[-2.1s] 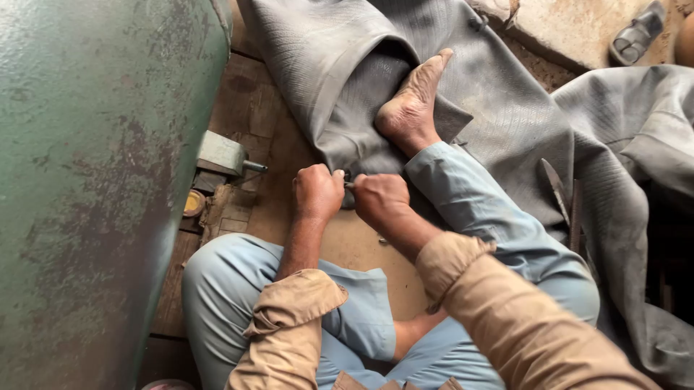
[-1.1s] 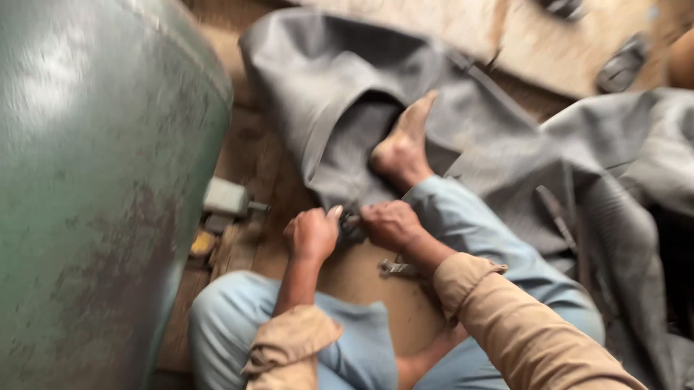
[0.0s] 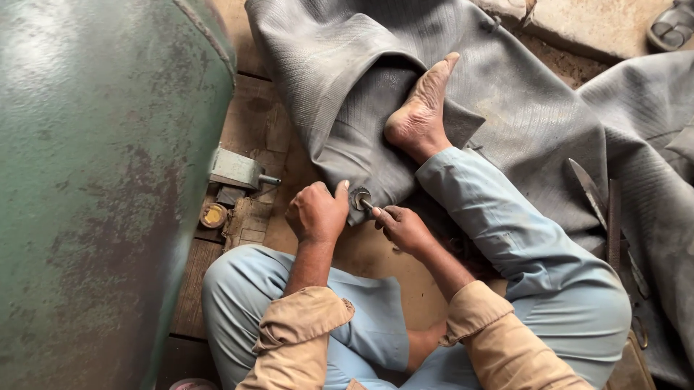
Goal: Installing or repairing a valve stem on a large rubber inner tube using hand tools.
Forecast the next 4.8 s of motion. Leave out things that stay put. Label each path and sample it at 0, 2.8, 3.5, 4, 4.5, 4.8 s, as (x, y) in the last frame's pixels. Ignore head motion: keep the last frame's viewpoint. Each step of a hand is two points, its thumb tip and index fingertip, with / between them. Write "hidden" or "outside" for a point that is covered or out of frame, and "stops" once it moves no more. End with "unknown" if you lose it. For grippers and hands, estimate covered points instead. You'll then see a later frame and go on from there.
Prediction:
large grey rubber inner tube: (363, 103) (390, 106) stops
long metal valve stem: (371, 208) hidden hidden (380, 223) stops
left hand: (346, 185)/(327, 199) (510, 240)/(518, 223) (667, 271)/(680, 259) (468, 232)/(466, 223) (450, 258)/(448, 246) (436, 269)/(435, 258)
right hand: (374, 209)/(379, 229) (626, 259)/(624, 281) (666, 295)/(664, 304) (672, 315)/(670, 321) (687, 278)/(678, 294) (663, 282)/(662, 287)

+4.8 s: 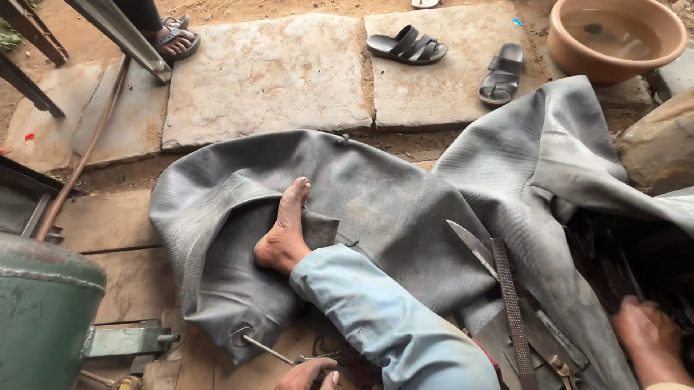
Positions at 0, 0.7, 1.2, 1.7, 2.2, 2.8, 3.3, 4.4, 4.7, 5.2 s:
large grey rubber inner tube: (320, 206) (320, 206) (320, 206) (275, 196) (272, 202) (272, 203) (270, 200) (271, 198) (272, 194) (278, 191)
long metal valve stem: (268, 350) (268, 350) (268, 350) (226, 354) (224, 349) (226, 338) (220, 342) (221, 344) (223, 357) (233, 348)
awl with grey handle: hidden (589, 241) (276, 341) (228, 342) (193, 373) (198, 356) (207, 329) (193, 336) (193, 336) (191, 343)
left hand: (333, 372)/(330, 359) (315, 335)/(310, 324) (226, 330)/(223, 331) (198, 337)/(196, 329) (198, 335)/(202, 338) (205, 327)/(212, 339) (205, 332)/(205, 339) (206, 338)/(203, 338) (214, 338)/(208, 327) (219, 337)/(219, 321)
right hand: (633, 294)/(638, 299) (593, 258)/(602, 253) (289, 328)/(296, 293) (256, 355)/(251, 343) (227, 367)/(229, 348) (233, 360)/(232, 336) (241, 343)/(240, 304) (240, 355)/(238, 347) (243, 342)/(248, 338) (227, 336)/(228, 316)

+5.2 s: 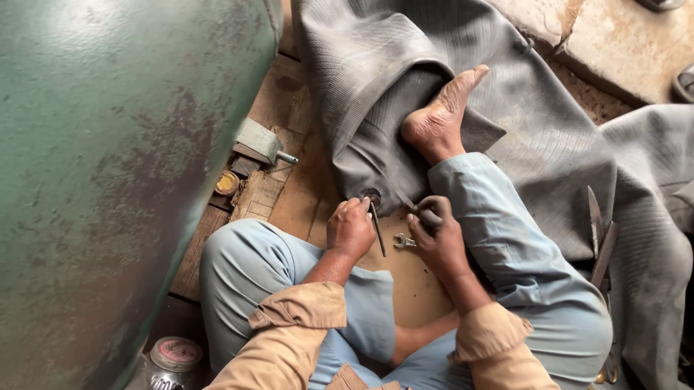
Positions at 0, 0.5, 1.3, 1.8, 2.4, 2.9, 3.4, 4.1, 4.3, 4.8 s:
awl with grey handle: (421, 212) (394, 217) (395, 216) (391, 217) (392, 214) (387, 212) (391, 229) (399, 227) (394, 229) (375, 222)
left hand: (367, 214)/(369, 201) (366, 211)/(367, 202) (366, 203)/(365, 203) (358, 169)/(339, 185) (366, 173)/(351, 194) (368, 174)/(351, 196) (367, 200)/(347, 202) (366, 185)/(345, 202) (366, 186)/(345, 206) (364, 188)/(349, 202)
right hand: (411, 221)/(419, 205) (395, 225)/(399, 217) (393, 230)/(401, 218) (390, 227)/(400, 219) (397, 223)/(396, 211) (378, 216)/(388, 211) (390, 234)/(392, 223) (394, 235)/(397, 223) (391, 236)/(394, 224) (374, 223)/(380, 222)

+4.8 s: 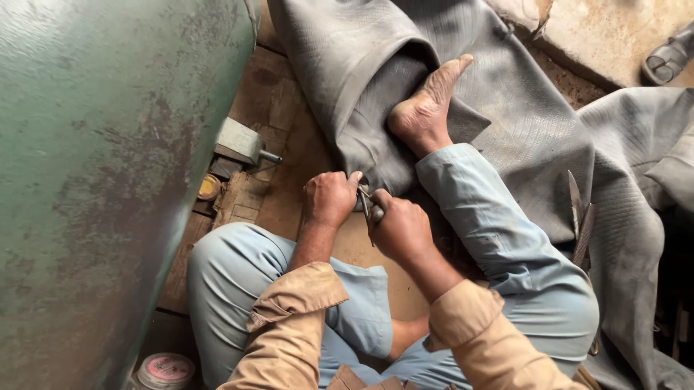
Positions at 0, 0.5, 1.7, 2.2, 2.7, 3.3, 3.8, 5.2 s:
large grey rubber inner tube: (371, 95) (370, 92) (378, 93) (380, 90) (386, 86) (385, 82) (378, 81) (387, 85)
long metal valve stem: (368, 220) (376, 213) (367, 212) (364, 197) (372, 201) (376, 213) (373, 212) (370, 185)
awl with grey handle: (374, 207) (399, 217) (377, 215) (373, 211) (383, 223) (404, 216) (402, 210) (384, 200)
left hand: (359, 172)/(343, 188) (358, 184)/(343, 185) (359, 173)/(344, 185) (359, 172)/(344, 185) (358, 170)/(341, 185) (366, 156)/(336, 174) (358, 153)/(339, 172) (362, 150)/(343, 169)
right hand: (371, 208)/(377, 206) (397, 227)/(399, 210) (374, 218)/(379, 207) (367, 214)/(373, 205) (386, 233)/(386, 216) (396, 221)/(399, 209) (396, 216)/(399, 203) (378, 197)/(382, 185)

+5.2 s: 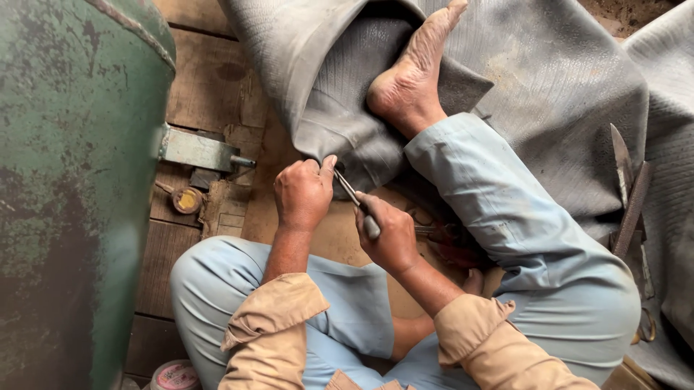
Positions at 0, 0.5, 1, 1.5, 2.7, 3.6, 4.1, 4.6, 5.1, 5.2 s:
large grey rubber inner tube: (349, 74) (355, 72) (347, 75) (343, 75) (351, 82) (350, 79) (356, 81) (364, 79) (366, 65) (368, 63)
long metal valve stem: (349, 193) (360, 214) (367, 209) (362, 202) (358, 196) (367, 201) (366, 200) (365, 190) stops
awl with grey handle: (363, 211) (383, 222) (383, 246) (372, 240) (379, 211) (388, 238) (382, 231) (393, 201) (392, 235) (391, 232)
left hand: (333, 156)/(317, 179) (333, 158)/(312, 180) (339, 177)/(323, 191) (341, 177)/(327, 191) (344, 182)/(332, 196) (343, 179)/(329, 198) (345, 180)/(333, 196) (345, 182)/(333, 196) (342, 172)/(325, 189) (343, 172)/(323, 191)
right hand: (356, 209)/(358, 195) (371, 225)/(372, 209) (377, 255)/(381, 234) (366, 250)/(370, 230) (362, 215)/(367, 207) (379, 246)/(386, 230) (373, 240)/(378, 227) (379, 212)/(380, 208) (382, 239)/(388, 225) (381, 238)/(386, 225)

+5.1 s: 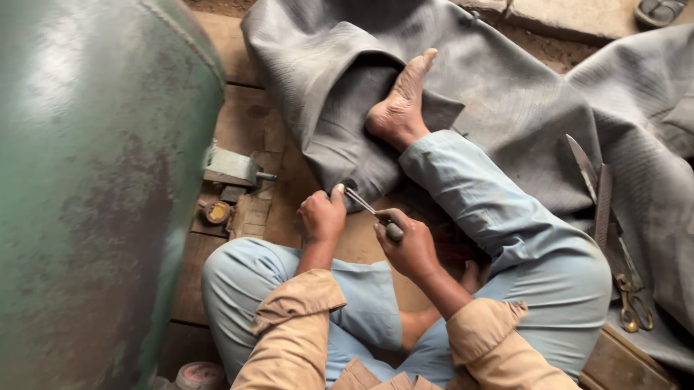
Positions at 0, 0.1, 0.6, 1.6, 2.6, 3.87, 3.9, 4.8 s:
large grey rubber inner tube: (349, 100) (350, 98) (353, 98) (341, 103) (336, 107) (349, 106) (349, 106) (386, 96)
long metal valve stem: (361, 203) (361, 203) (364, 203) (366, 211) (362, 205) (361, 201) (357, 200) (364, 221)
awl with grey handle: (384, 221) (384, 220) (387, 221) (388, 236) (379, 219) (409, 213) (406, 215) (410, 228)
left hand: (342, 186)/(330, 203) (343, 185)/(329, 205) (344, 185)/(330, 204) (341, 186)/(330, 203) (349, 200)/(338, 212) (380, 204)/(373, 215) (375, 204)/(372, 214) (360, 183)/(336, 198)
right hand: (376, 225)/(380, 214) (375, 225)/(379, 216) (377, 225)/(380, 215) (382, 238)/(383, 222) (368, 226)/(371, 213) (405, 221)/(405, 208) (402, 222)/(403, 209) (420, 250)/(411, 242)

